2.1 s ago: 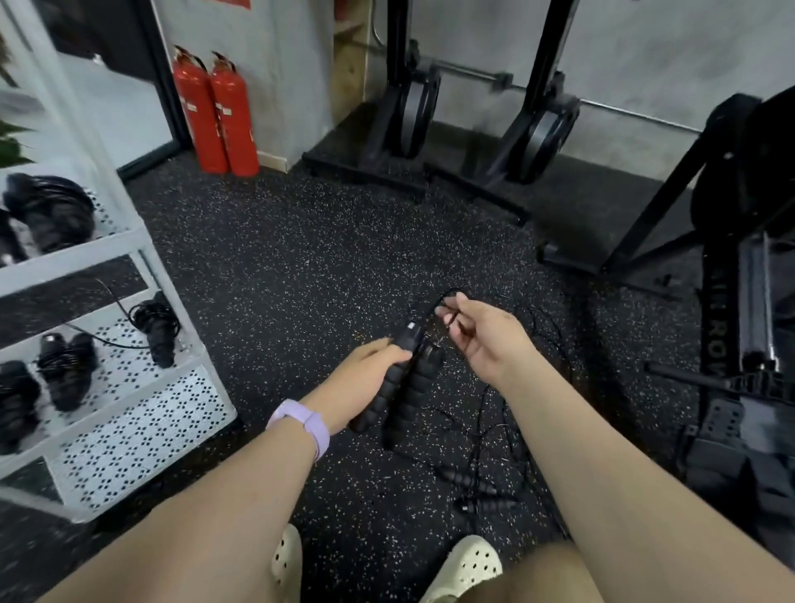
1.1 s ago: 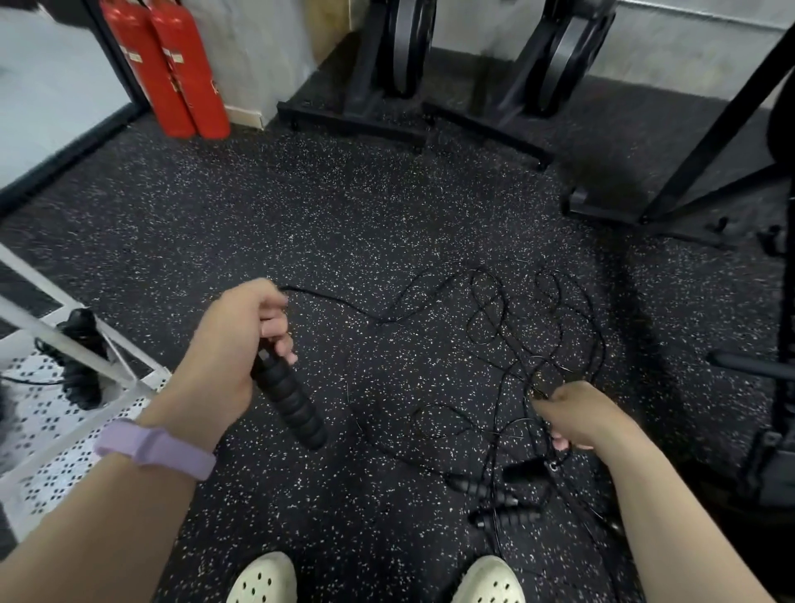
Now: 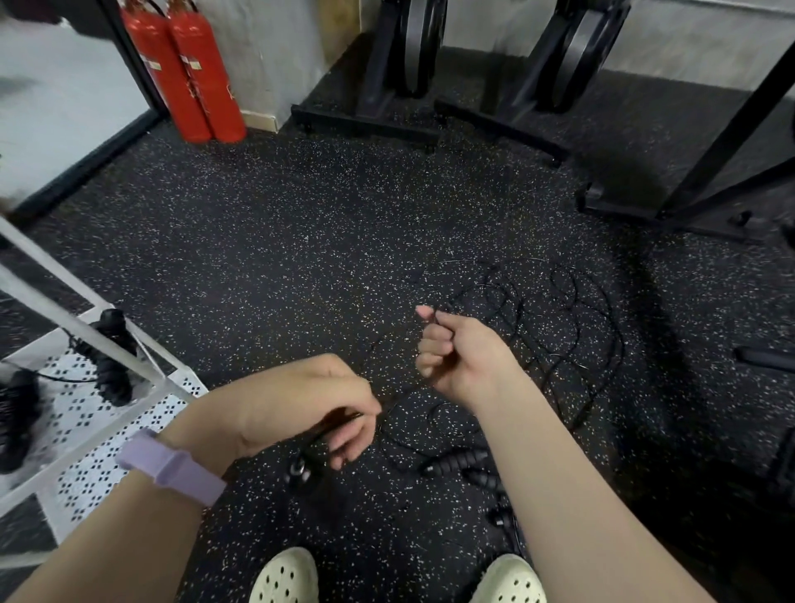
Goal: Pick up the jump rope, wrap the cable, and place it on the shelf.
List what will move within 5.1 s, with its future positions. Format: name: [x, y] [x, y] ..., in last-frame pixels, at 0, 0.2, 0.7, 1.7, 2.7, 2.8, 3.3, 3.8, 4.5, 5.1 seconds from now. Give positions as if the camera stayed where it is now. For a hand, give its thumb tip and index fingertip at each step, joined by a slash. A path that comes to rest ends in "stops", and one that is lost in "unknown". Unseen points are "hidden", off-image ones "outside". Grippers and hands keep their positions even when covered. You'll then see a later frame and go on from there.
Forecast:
black jump rope with foam handles: [373, 416] [413, 381] [345, 376] [388, 371] [411, 329] [410, 329] [401, 292] [356, 338] [291, 347] [402, 339]
left hand: [386, 407]/[346, 456] [374, 339]/[394, 410] [335, 253]/[378, 290] [396, 300]/[414, 358] [407, 322]/[428, 361] [398, 329]/[399, 374] [371, 305]/[363, 305] [382, 259]/[389, 321] [243, 213]/[302, 251] [372, 280]/[400, 283]
right hand: [433, 315]/[414, 310] [423, 306]/[403, 301] [385, 389]/[353, 387] [397, 427]/[372, 454] [460, 309]/[435, 290] [462, 312]/[439, 280] [485, 266]/[455, 251] [418, 315]/[391, 303] [483, 309]/[488, 346] [527, 241]/[497, 258]

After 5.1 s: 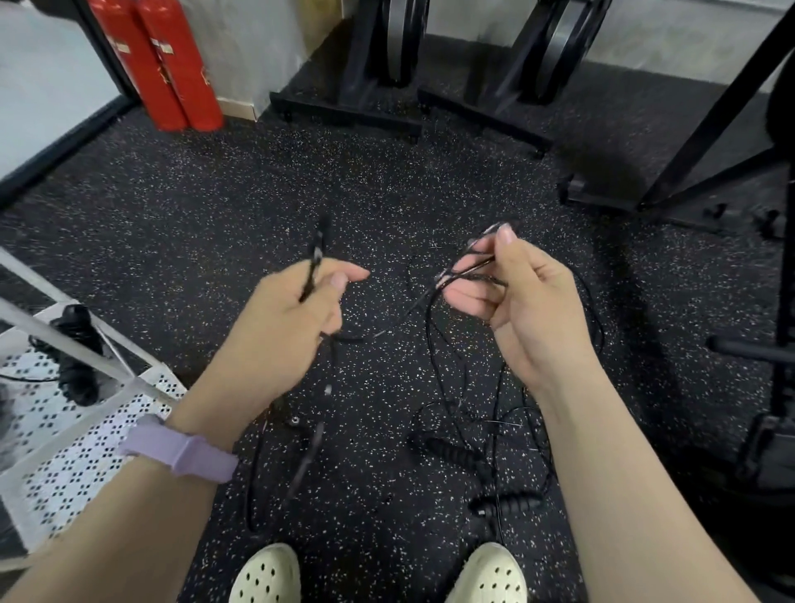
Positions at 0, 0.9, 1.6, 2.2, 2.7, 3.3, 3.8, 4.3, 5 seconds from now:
black jump rope with foam handles: [373, 333] [304, 341] [360, 333] [386, 351] [431, 390] [404, 362] [346, 390] [371, 384] [408, 362]
left hand: [340, 273]/[370, 275] [347, 218]/[363, 267] [286, 264]/[320, 286] [311, 334]/[329, 332] [355, 299]/[367, 306] [409, 361]/[398, 395] [323, 247]/[336, 272] [398, 296]/[410, 343] [419, 331]/[430, 344]
right hand: [499, 232]/[469, 249] [352, 383]/[332, 323] [391, 295]/[403, 329] [423, 278]/[421, 295] [442, 268]/[449, 276] [500, 254]/[496, 254] [326, 380]/[319, 394] [411, 281]/[398, 309] [451, 269]/[412, 275]

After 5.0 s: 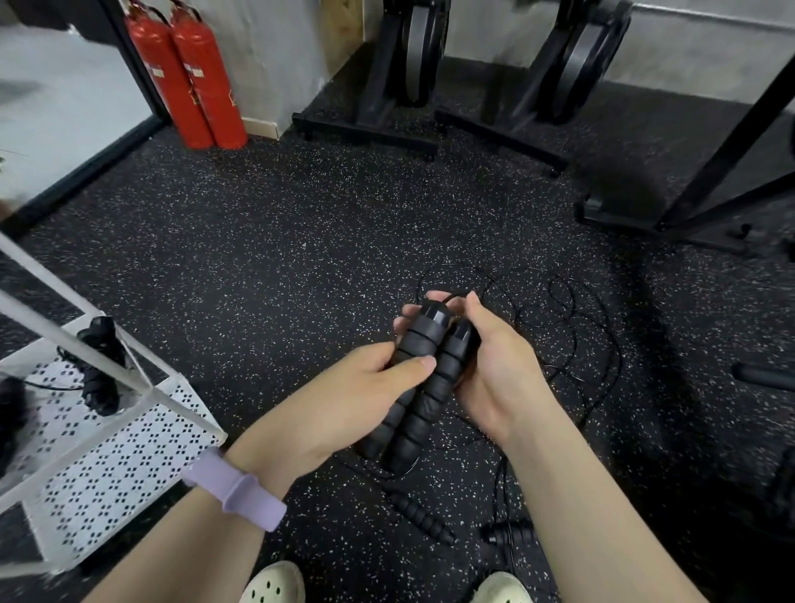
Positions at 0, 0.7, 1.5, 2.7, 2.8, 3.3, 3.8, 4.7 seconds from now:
black jump rope with foam handles: [420, 385] [463, 370] [466, 374] [401, 373] [405, 366] [450, 344] [408, 471] [431, 354]
left hand: [432, 355]/[443, 369] [485, 352]/[487, 377] [403, 299]/[412, 342] [423, 295]/[413, 338] [412, 281]/[417, 342] [363, 316]/[346, 366] [412, 418]/[410, 395] [376, 328]/[378, 364]
right hand: [465, 293]/[426, 298] [439, 349]/[403, 343] [432, 348]/[400, 356] [375, 426]/[365, 317] [378, 418]/[371, 310] [426, 364]/[434, 315] [436, 517]/[373, 438] [424, 396]/[397, 348]

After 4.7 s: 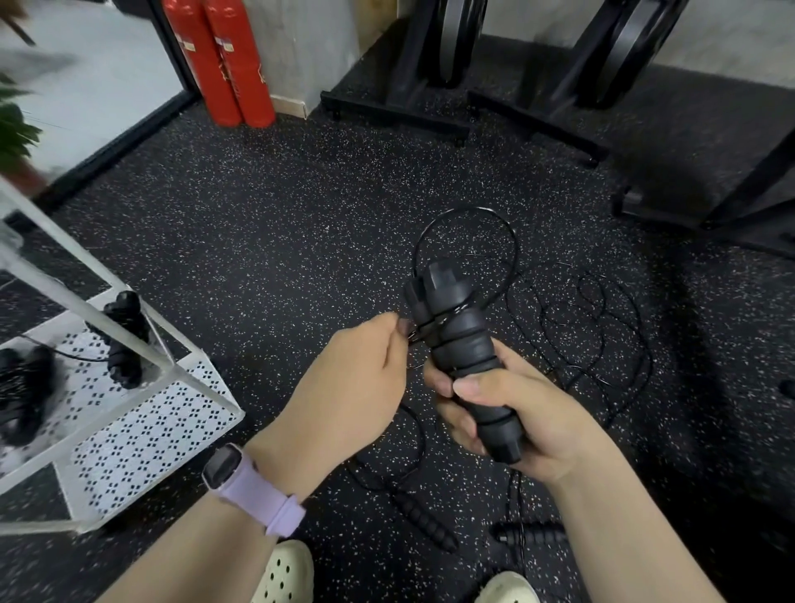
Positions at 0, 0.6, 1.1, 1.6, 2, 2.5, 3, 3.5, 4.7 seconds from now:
black jump rope with foam handles: [460, 354] [473, 377] [486, 372] [534, 338] [492, 344] [515, 337] [421, 466] [484, 383] [441, 371]
left hand: [401, 321]/[402, 360] [313, 300]/[333, 283] [299, 260]/[310, 198] [412, 297]/[406, 340] [420, 365]/[438, 351] [384, 298]/[361, 357] [437, 396]/[394, 422] [440, 327]/[473, 349] [405, 328]/[413, 369]
right hand: [453, 402]/[423, 345] [473, 424]/[432, 378] [491, 415]/[431, 389] [533, 369]/[460, 331] [483, 357]/[416, 330] [476, 361]/[482, 333] [452, 523]/[427, 470] [455, 438]/[449, 391] [410, 420]/[402, 361]

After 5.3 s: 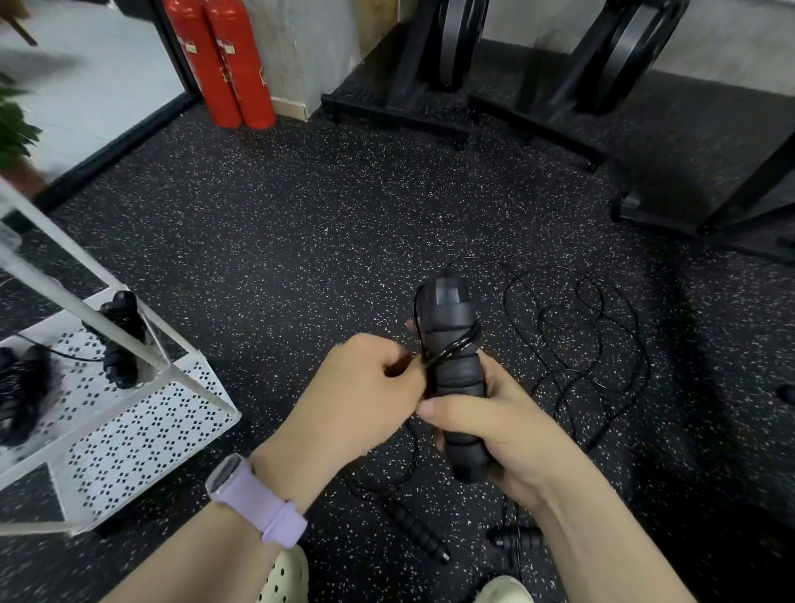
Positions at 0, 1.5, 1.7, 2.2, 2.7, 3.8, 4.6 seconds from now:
black jump rope with foam handles: [453, 370] [459, 392] [468, 390] [493, 353] [520, 338] [430, 440] [451, 362]
left hand: [419, 355]/[396, 397] [425, 309]/[453, 292] [390, 276]/[440, 293] [432, 329]/[423, 356] [436, 343]/[411, 406] [444, 346]/[397, 403] [408, 316]/[396, 382]
right hand: [418, 424]/[414, 369] [452, 444]/[437, 408] [474, 446]/[432, 408] [474, 387]/[453, 367] [497, 354]/[464, 312] [412, 515]/[397, 446] [406, 404]/[411, 353]

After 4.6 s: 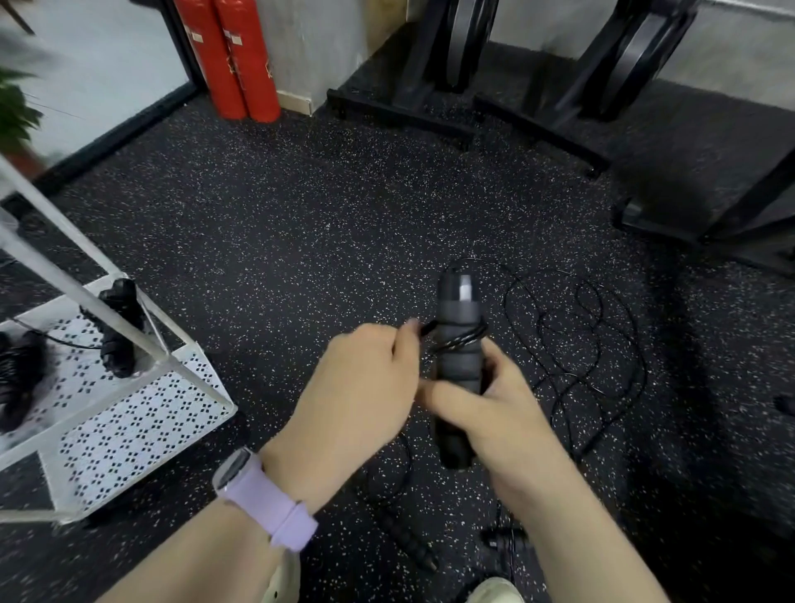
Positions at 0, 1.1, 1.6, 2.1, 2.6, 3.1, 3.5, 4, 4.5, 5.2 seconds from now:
black jump rope with foam handles: [458, 361] [460, 392] [477, 397] [528, 350] [509, 364] [538, 351] [396, 484] [489, 367] [504, 371] [470, 377]
left hand: [415, 313]/[401, 378] [346, 282]/[352, 308] [399, 293]/[415, 272] [420, 300]/[413, 340] [460, 341]/[461, 368] [416, 344]/[389, 393] [437, 403]/[399, 420] [444, 339]/[468, 371] [491, 324]/[492, 389] [469, 328]/[463, 399]
right hand: [412, 401]/[418, 349] [457, 463]/[430, 415] [481, 457]/[433, 414] [569, 412]/[493, 353] [497, 406]/[470, 373] [500, 368]/[514, 350] [433, 540]/[429, 489] [443, 415]/[453, 360] [444, 415]/[468, 356] [453, 400]/[440, 329]

